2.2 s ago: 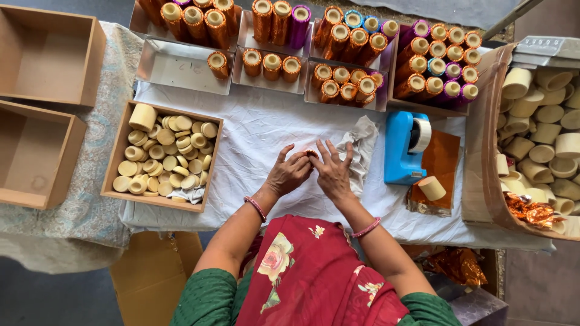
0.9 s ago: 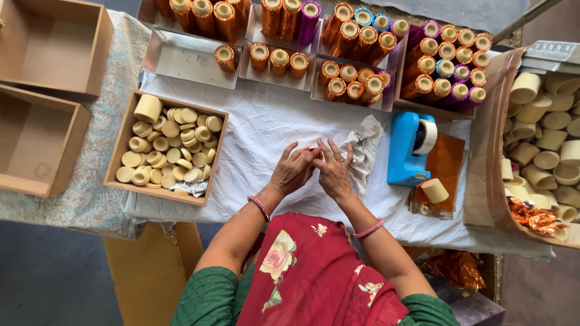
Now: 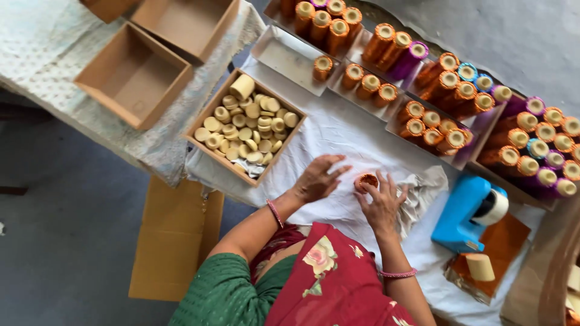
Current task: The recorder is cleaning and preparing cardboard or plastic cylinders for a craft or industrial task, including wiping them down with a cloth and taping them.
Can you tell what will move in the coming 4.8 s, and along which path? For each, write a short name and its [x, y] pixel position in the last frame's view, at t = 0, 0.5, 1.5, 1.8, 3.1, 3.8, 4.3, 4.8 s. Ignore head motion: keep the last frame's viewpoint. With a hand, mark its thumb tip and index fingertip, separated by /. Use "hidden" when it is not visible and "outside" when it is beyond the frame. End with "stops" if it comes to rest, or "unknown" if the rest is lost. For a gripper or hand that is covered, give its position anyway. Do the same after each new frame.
left hand: [340, 185]/[354, 168] [252, 152]/[240, 139] [371, 183]/[372, 178] [373, 184]/[374, 179] [378, 190]/[379, 179] [376, 192]/[379, 176] [373, 200]/[381, 173] [371, 192]/[381, 178]
right hand: [360, 193]/[363, 186] [365, 186]/[373, 174] [375, 190]/[381, 179] [376, 190]/[377, 179] [380, 186]/[380, 181] [383, 187]/[379, 183] [385, 189]/[379, 187] [379, 188]/[378, 185]

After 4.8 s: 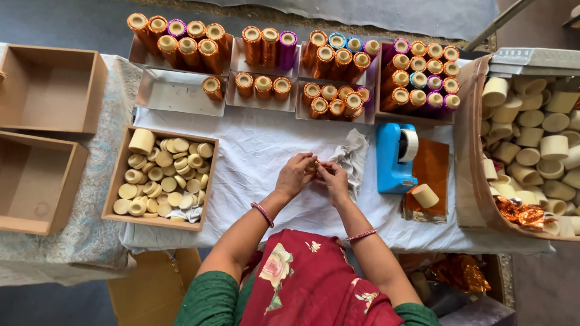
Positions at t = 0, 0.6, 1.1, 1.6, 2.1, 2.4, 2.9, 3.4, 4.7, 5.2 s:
orange foil-wrapped cylinder: [312, 168] [314, 167] [282, 152] [196, 101] [197, 86] [200, 87] [199, 88] [218, 84] stops
small round cream cap: [311, 166] [297, 157] [284, 150] [193, 100] [196, 83] [199, 82] [198, 84] [216, 80] stops
left hand: [313, 173]/[315, 157] [314, 170]/[316, 156] [290, 159]/[283, 137] [197, 106]/[193, 87] [196, 93]/[196, 73] [196, 95]/[191, 68] [197, 99]/[192, 70] [229, 131]/[223, 120] [258, 154]/[248, 144] [275, 156]/[266, 146]
right hand: [320, 165]/[319, 163] [318, 164]/[316, 163] [324, 171]/[328, 168] [324, 176]/[326, 170] [322, 174]/[323, 168] [323, 175]/[325, 169] [321, 175]/[323, 170] [329, 178]/[331, 173] [530, 117]/[566, 108] [559, 156]/outside

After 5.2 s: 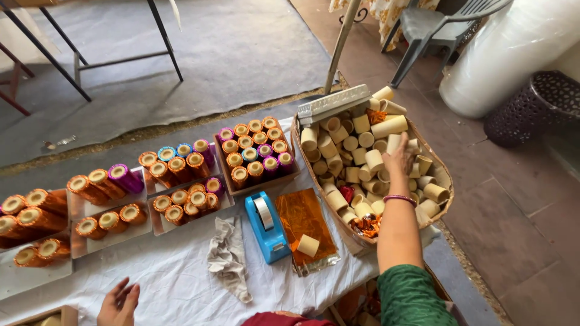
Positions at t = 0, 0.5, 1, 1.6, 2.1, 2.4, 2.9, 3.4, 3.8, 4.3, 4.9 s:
long plain cream cylinder: [394, 145] [282, 202] [160, 280] [184, 279] [184, 280] [180, 270] [167, 265] [182, 275] [183, 272] [186, 269] [160, 265]
white wiping cloth: [227, 258] [227, 258] [237, 250] [170, 265] [169, 262] [199, 247] [157, 250] [184, 256] [175, 255] [198, 241] [173, 247]
left hand: [137, 287]/[127, 279] [185, 266]/[185, 254] [151, 277]/[160, 266] [177, 267]/[190, 262] [178, 269]/[190, 270] [176, 270]/[182, 263] [176, 259]/[166, 252] [187, 273]/[182, 263] [186, 270]/[181, 262] [189, 281]/[180, 262] [158, 262]/[159, 254]
right hand: [388, 154]/[412, 134] [284, 207]/[296, 174] [218, 253]/[224, 225] [167, 297]/[155, 276] [163, 283]/[162, 263] [184, 235]/[192, 230] [158, 268]/[153, 254] [176, 249]/[180, 244] [167, 267]/[169, 253] [189, 250]/[193, 246] [174, 264]/[171, 253]

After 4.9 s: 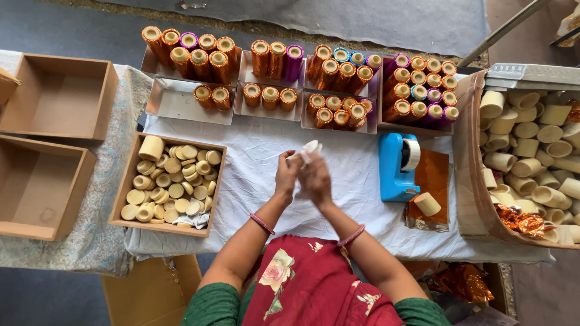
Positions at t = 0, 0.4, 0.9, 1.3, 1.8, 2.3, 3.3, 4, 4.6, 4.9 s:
long plain cream cylinder: [296, 160] [301, 186] [316, 171] [304, 171] [306, 172] [308, 170] [313, 168] hidden hidden [312, 169]
white wiping cloth: [310, 151] [307, 152] [324, 171] [317, 140] [329, 183] [300, 173] [330, 155] [303, 159] [299, 156] [317, 161]
left hand: [297, 157]/[293, 152] [295, 161]/[311, 164] [315, 175]/[316, 171] [294, 159]/[310, 167] [311, 180]/[299, 157] [311, 174]/[312, 161] [318, 177]/[314, 161] [314, 172]/[311, 163] [315, 169]/[310, 158] [310, 177]/[312, 162]
right hand: [309, 166]/[308, 155] [296, 169]/[295, 158] [330, 138]/[329, 149] [308, 153]/[312, 146] [324, 144]/[326, 158] [297, 163]/[298, 154] [338, 140]/[339, 130] [301, 168]/[300, 158] [298, 161]/[301, 156] [320, 149]/[317, 155]

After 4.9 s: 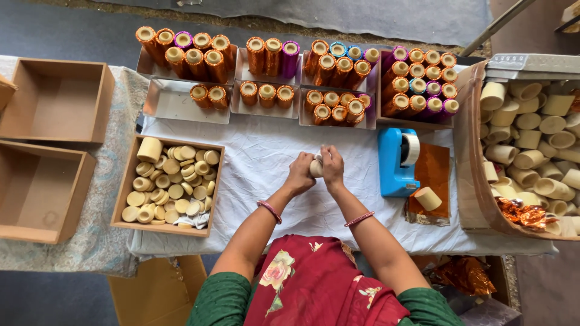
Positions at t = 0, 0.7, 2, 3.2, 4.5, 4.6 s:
long plain cream cylinder: [315, 168] [310, 178] [293, 157] [291, 159] [309, 154] [305, 154]
white wiping cloth: [320, 159] [311, 143] [318, 167] [313, 160] [328, 165] [328, 148]
left hand: [313, 175]/[316, 160] [309, 160]/[316, 156] [288, 144]/[276, 147] [293, 152]/[284, 151] [306, 156]/[292, 139] [306, 152]/[290, 142]
right hand: [323, 147]/[321, 153] [323, 146]/[320, 131] [305, 171]/[309, 156] [317, 174]/[308, 164] [326, 162]/[326, 157] [325, 164]/[327, 158]

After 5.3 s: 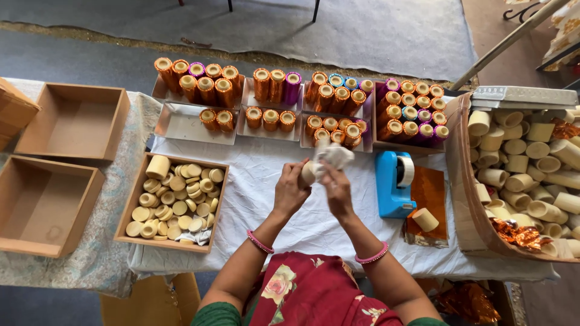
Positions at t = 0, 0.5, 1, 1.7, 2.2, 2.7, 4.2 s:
white wiping cloth: [333, 158] [323, 159] [320, 161] [310, 168] [321, 164] [312, 171] [315, 164]
left hand: [309, 187]/[307, 158] [305, 186]/[308, 161] [306, 189]/[311, 163] [298, 188]/[298, 167] [298, 185]/[310, 165] [298, 187]/[299, 168] [300, 188]/[299, 162]
right hand: [331, 174]/[325, 160] [313, 176]/[314, 164] [323, 166]/[317, 156] [311, 181]/[308, 174] [318, 178]/[314, 169] [317, 182]/[312, 175] [313, 184]/[311, 172]

